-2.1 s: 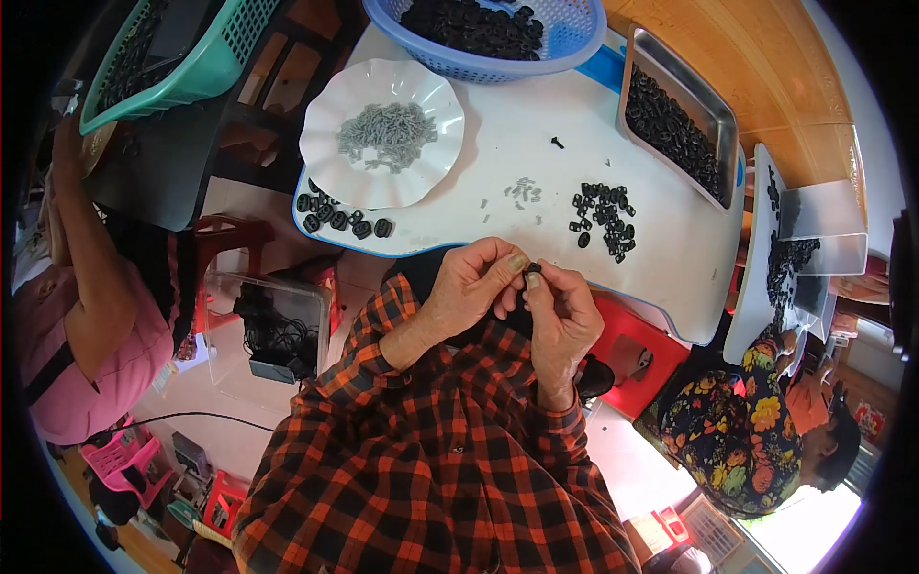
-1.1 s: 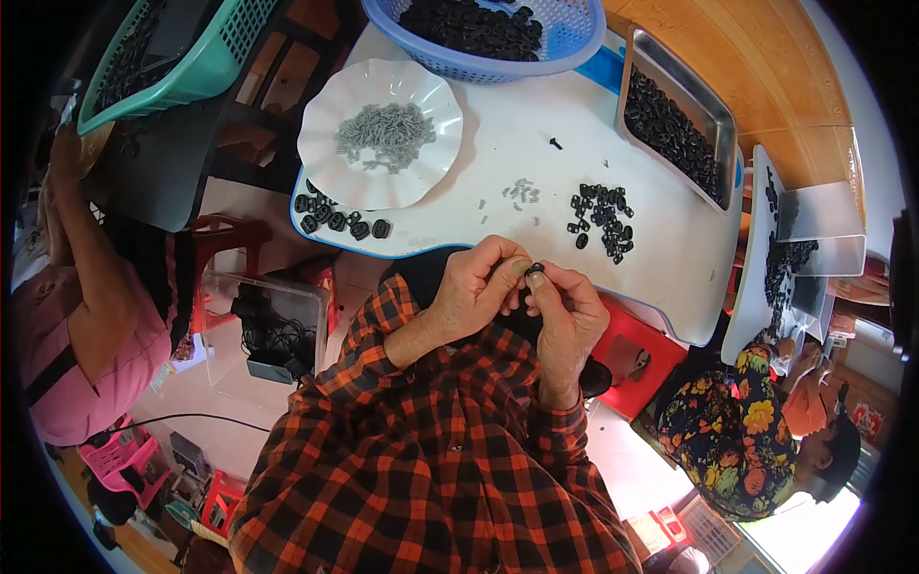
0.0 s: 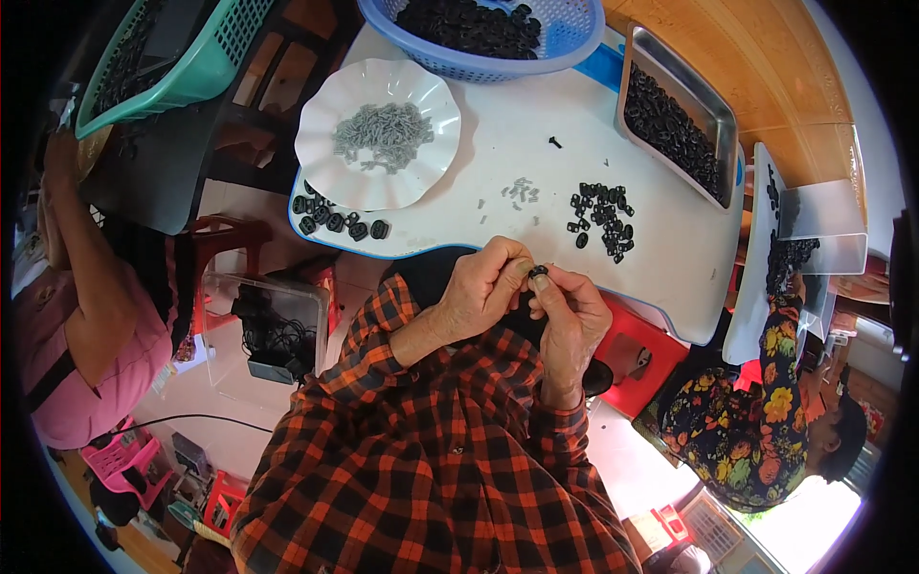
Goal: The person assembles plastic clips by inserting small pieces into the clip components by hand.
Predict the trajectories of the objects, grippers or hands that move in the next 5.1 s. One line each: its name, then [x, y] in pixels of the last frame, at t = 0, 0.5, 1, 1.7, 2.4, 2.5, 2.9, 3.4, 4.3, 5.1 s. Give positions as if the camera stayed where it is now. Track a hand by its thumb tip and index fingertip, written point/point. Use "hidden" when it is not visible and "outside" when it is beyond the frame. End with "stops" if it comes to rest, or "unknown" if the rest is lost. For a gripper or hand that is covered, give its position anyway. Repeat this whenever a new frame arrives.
small black plastic clip insert: [538, 271] [540, 272] [543, 269] [557, 277] [599, 284] [600, 284] [588, 283] [590, 278] stops
black oval plastic clip shell: [582, 241] [582, 241] [582, 241] [582, 241] [576, 243] [575, 243] [572, 244] [565, 254] [559, 273] [559, 276]
left hand: [527, 264]/[526, 262] [530, 265]/[527, 270] [528, 260]/[527, 265] [548, 270]/[547, 272] [578, 254]/[578, 235] [576, 254]/[575, 236] [568, 253]/[570, 239] [556, 252]/[570, 239] [550, 272]/[564, 261] [556, 286]/[568, 267]
right hand: [543, 280]/[545, 269] [540, 283]/[546, 274] [545, 279]/[545, 269] [560, 281]/[560, 277] [598, 287]/[604, 279] [597, 287]/[603, 277] [584, 289]/[593, 272] [590, 282]/[591, 274] stops

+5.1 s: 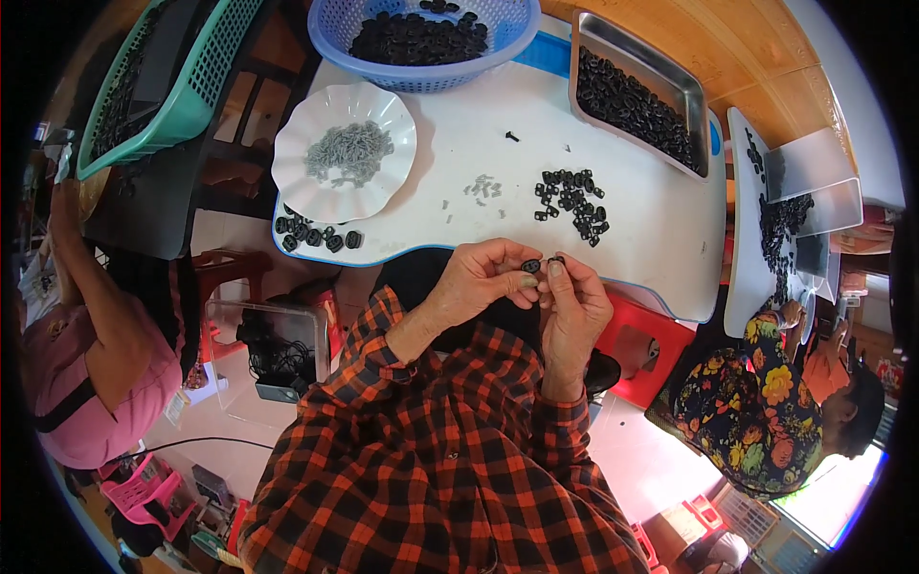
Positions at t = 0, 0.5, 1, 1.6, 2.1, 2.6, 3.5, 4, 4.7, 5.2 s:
small black plastic clip insert: [556, 261] [551, 261] [550, 261] [535, 271] [546, 266] [539, 264] [546, 263] [535, 265] [530, 267] [528, 270]
left hand: [528, 276]/[540, 257] [528, 274]/[540, 251] [523, 277]/[535, 255] [513, 272]/[524, 250] [523, 285]/[534, 263] [520, 279]/[534, 256] [516, 270]/[527, 239] [511, 264]/[524, 237] [515, 271]/[526, 244] [516, 280]/[528, 251]
right hand: [559, 267]/[559, 255] [552, 267]/[553, 256] [551, 266]/[552, 256] [534, 283]/[538, 268] [546, 274]/[551, 263] [539, 269]/[544, 258] [545, 270]/[548, 258] [535, 275]/[539, 259] [533, 278]/[535, 265] [532, 277]/[533, 264]

